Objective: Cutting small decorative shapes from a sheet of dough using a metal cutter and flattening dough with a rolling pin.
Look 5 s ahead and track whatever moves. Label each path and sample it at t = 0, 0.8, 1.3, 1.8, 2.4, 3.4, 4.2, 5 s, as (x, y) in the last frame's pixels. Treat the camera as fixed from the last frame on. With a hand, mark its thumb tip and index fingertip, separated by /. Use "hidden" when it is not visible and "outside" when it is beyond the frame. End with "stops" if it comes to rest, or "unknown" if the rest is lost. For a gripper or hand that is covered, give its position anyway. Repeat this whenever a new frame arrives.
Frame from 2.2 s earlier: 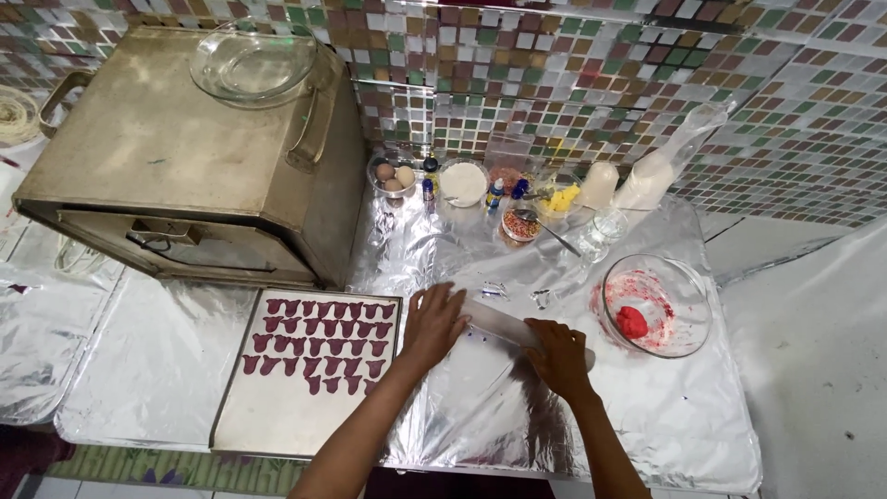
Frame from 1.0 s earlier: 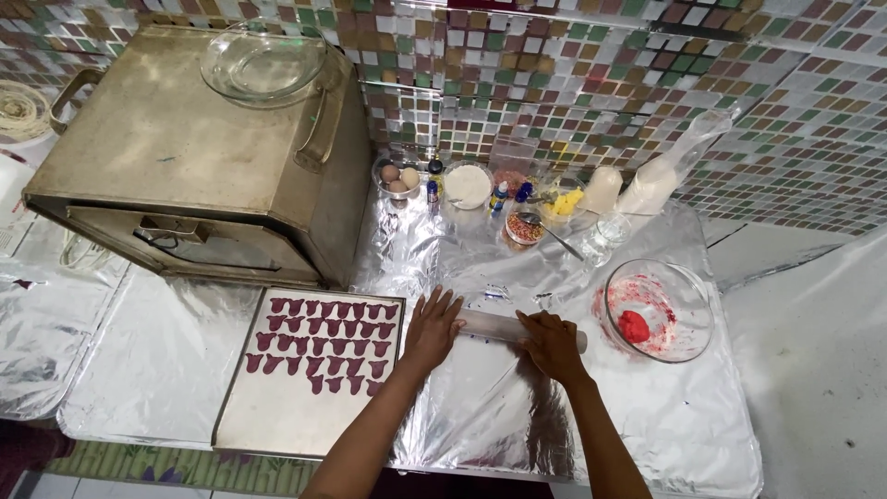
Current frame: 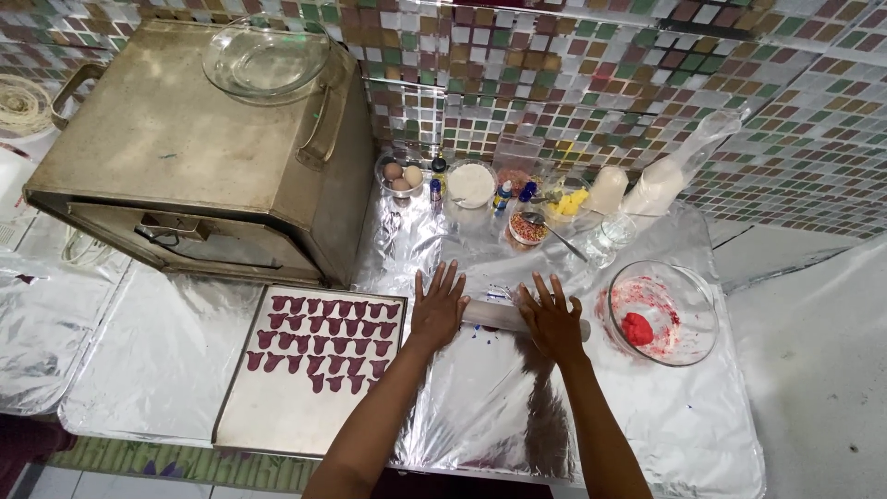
translucent white rolling pin: (498, 317) (499, 318) (498, 330) (498, 318) (501, 300) (500, 320) (498, 330) (500, 347)
left hand: (470, 294)/(464, 276) (470, 296)/(460, 272) (463, 329)/(458, 299) (471, 309)/(461, 279) (479, 270)/(468, 244) (468, 319)/(458, 286) (459, 345)/(458, 312) (446, 354)/(454, 329)
right hand: (524, 308)/(520, 286) (522, 309)/(525, 281) (517, 340)/(522, 307) (519, 314)/(525, 286) (518, 279)/(532, 254) (517, 327)/(525, 294) (517, 348)/(522, 316) (530, 365)/(527, 335)

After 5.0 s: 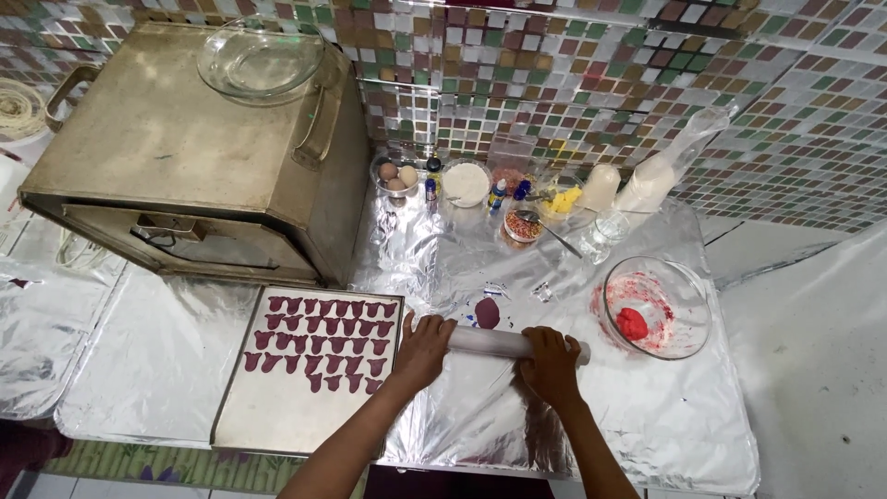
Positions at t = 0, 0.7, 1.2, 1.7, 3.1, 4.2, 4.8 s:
translucent white rolling pin: (498, 344) (501, 327) (498, 310) (500, 295) (496, 300) (495, 312) (499, 324)
left hand: (443, 352)/(451, 327) (454, 305)/(444, 309) (454, 301)/(444, 294) (459, 288)/(441, 286) (458, 304)/(451, 276) (445, 319)/(452, 296) (445, 335)/(451, 314)
right hand: (527, 362)/(524, 332) (521, 351)/(527, 324) (520, 331)/(522, 307) (518, 319)/(517, 291) (513, 315)/(513, 286) (515, 328)/(515, 302) (517, 344)/(518, 316)

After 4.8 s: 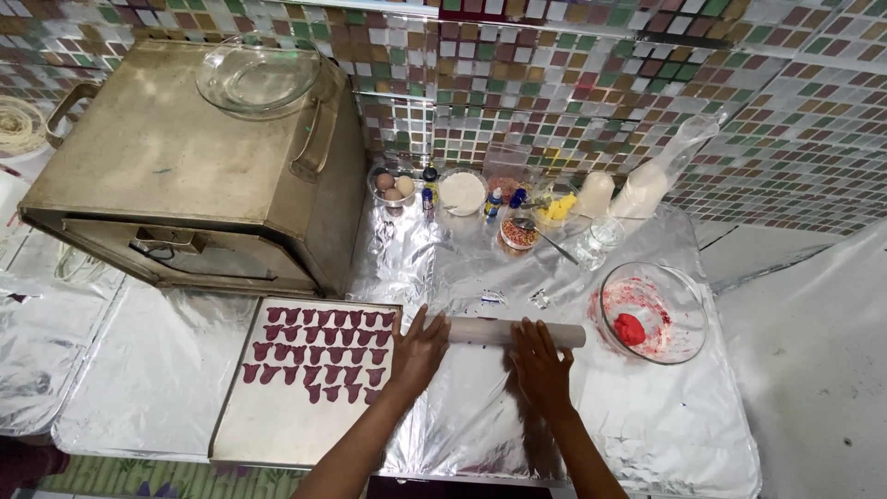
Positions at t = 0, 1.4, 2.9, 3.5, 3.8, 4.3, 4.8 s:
translucent white rolling pin: (495, 331) (514, 287) (584, 336) stops
small metal cutter: (539, 298) hidden (532, 295) (497, 320) (489, 320) stops
left hand: (443, 343)/(449, 322) (474, 347)/(477, 331) (470, 353)/(476, 330) (468, 345)/(470, 321) stops
right hand: (515, 351)/(515, 323) (514, 308)/(533, 298) (530, 304)/(541, 298) (498, 327)/(496, 317) (491, 329)/(491, 316) (488, 331)/(491, 316) (478, 328)/(498, 327)

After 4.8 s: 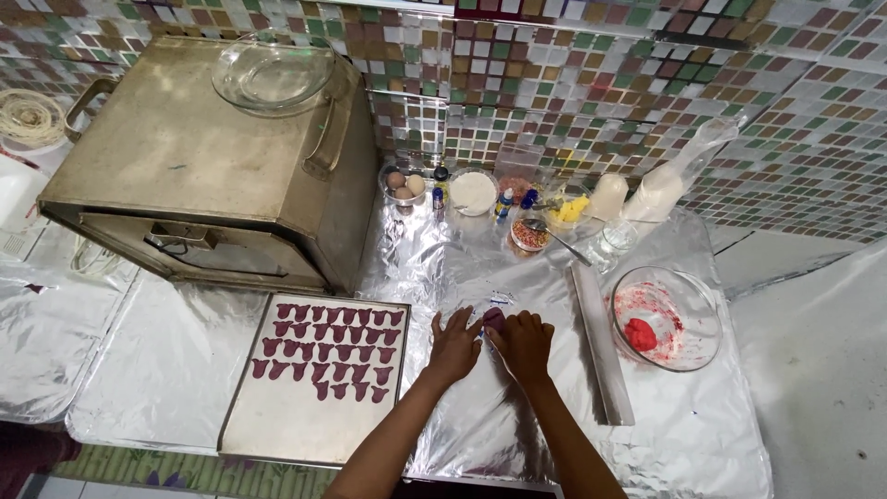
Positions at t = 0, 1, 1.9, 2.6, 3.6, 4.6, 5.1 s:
right hand: (488, 329)/(508, 329) (498, 335)/(498, 309) (488, 333)/(499, 314) (494, 334)/(498, 311) (491, 332)/(495, 316) stops

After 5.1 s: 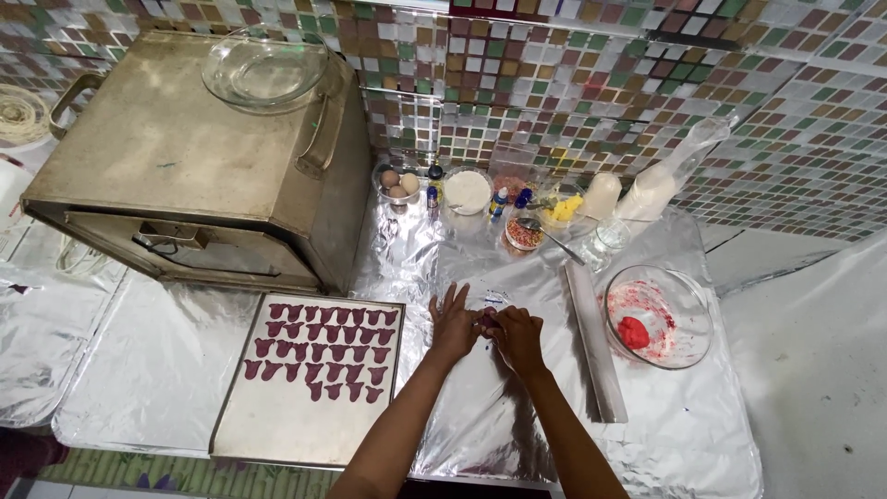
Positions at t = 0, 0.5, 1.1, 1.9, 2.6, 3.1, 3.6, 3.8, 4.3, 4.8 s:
small metal cutter: (489, 322) (489, 321) (490, 322) (490, 322) (516, 305) hidden hidden hidden hidden (524, 301)
right hand: (485, 331)/(489, 316) (483, 330)/(488, 315) (485, 332)/(490, 314) (485, 333)/(489, 313) (511, 312)/(515, 303) (489, 312)/(492, 310) (490, 313)/(494, 311) (493, 312)/(496, 309) (493, 315)/(491, 311) (496, 344)/(488, 322)

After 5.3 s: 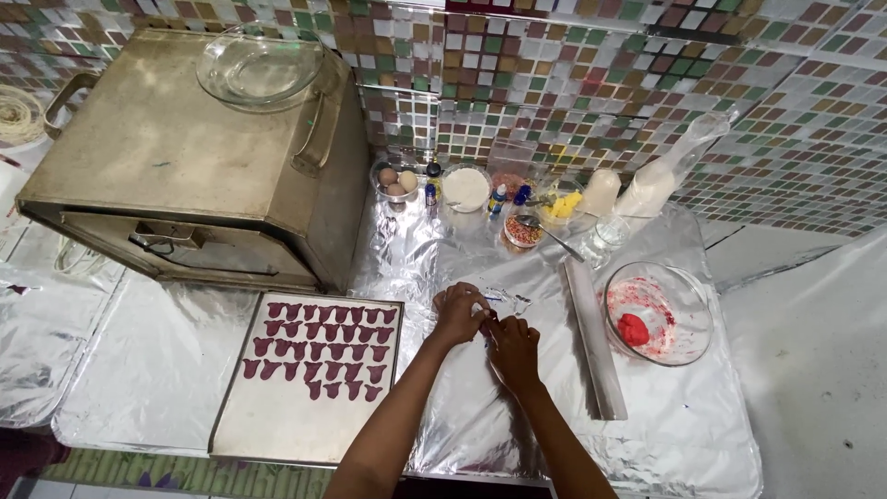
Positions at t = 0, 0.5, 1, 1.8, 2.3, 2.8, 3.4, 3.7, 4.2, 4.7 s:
small purple dough cutout: hidden hidden hidden hidden (496, 309) (493, 313) (485, 321) (456, 327) (300, 374) (288, 386)
left hand: (486, 312)/(485, 310) (478, 331)/(480, 327) (476, 332)/(479, 328) (478, 352)/(476, 349) (470, 304)/(473, 299) (488, 315)/(490, 311) (484, 321)/(484, 314) (453, 330)/(453, 321) (298, 379)/(298, 371) (285, 388)/(287, 385)
right hand: (492, 343)/(485, 320) (503, 331)/(504, 328) (483, 320)/(483, 319) (488, 319)/(489, 314) (499, 312)/(492, 301) (498, 305)/(490, 301) (486, 322)/(483, 316) (484, 327)/(481, 320) (501, 336)/(496, 333) (501, 339)/(494, 334)

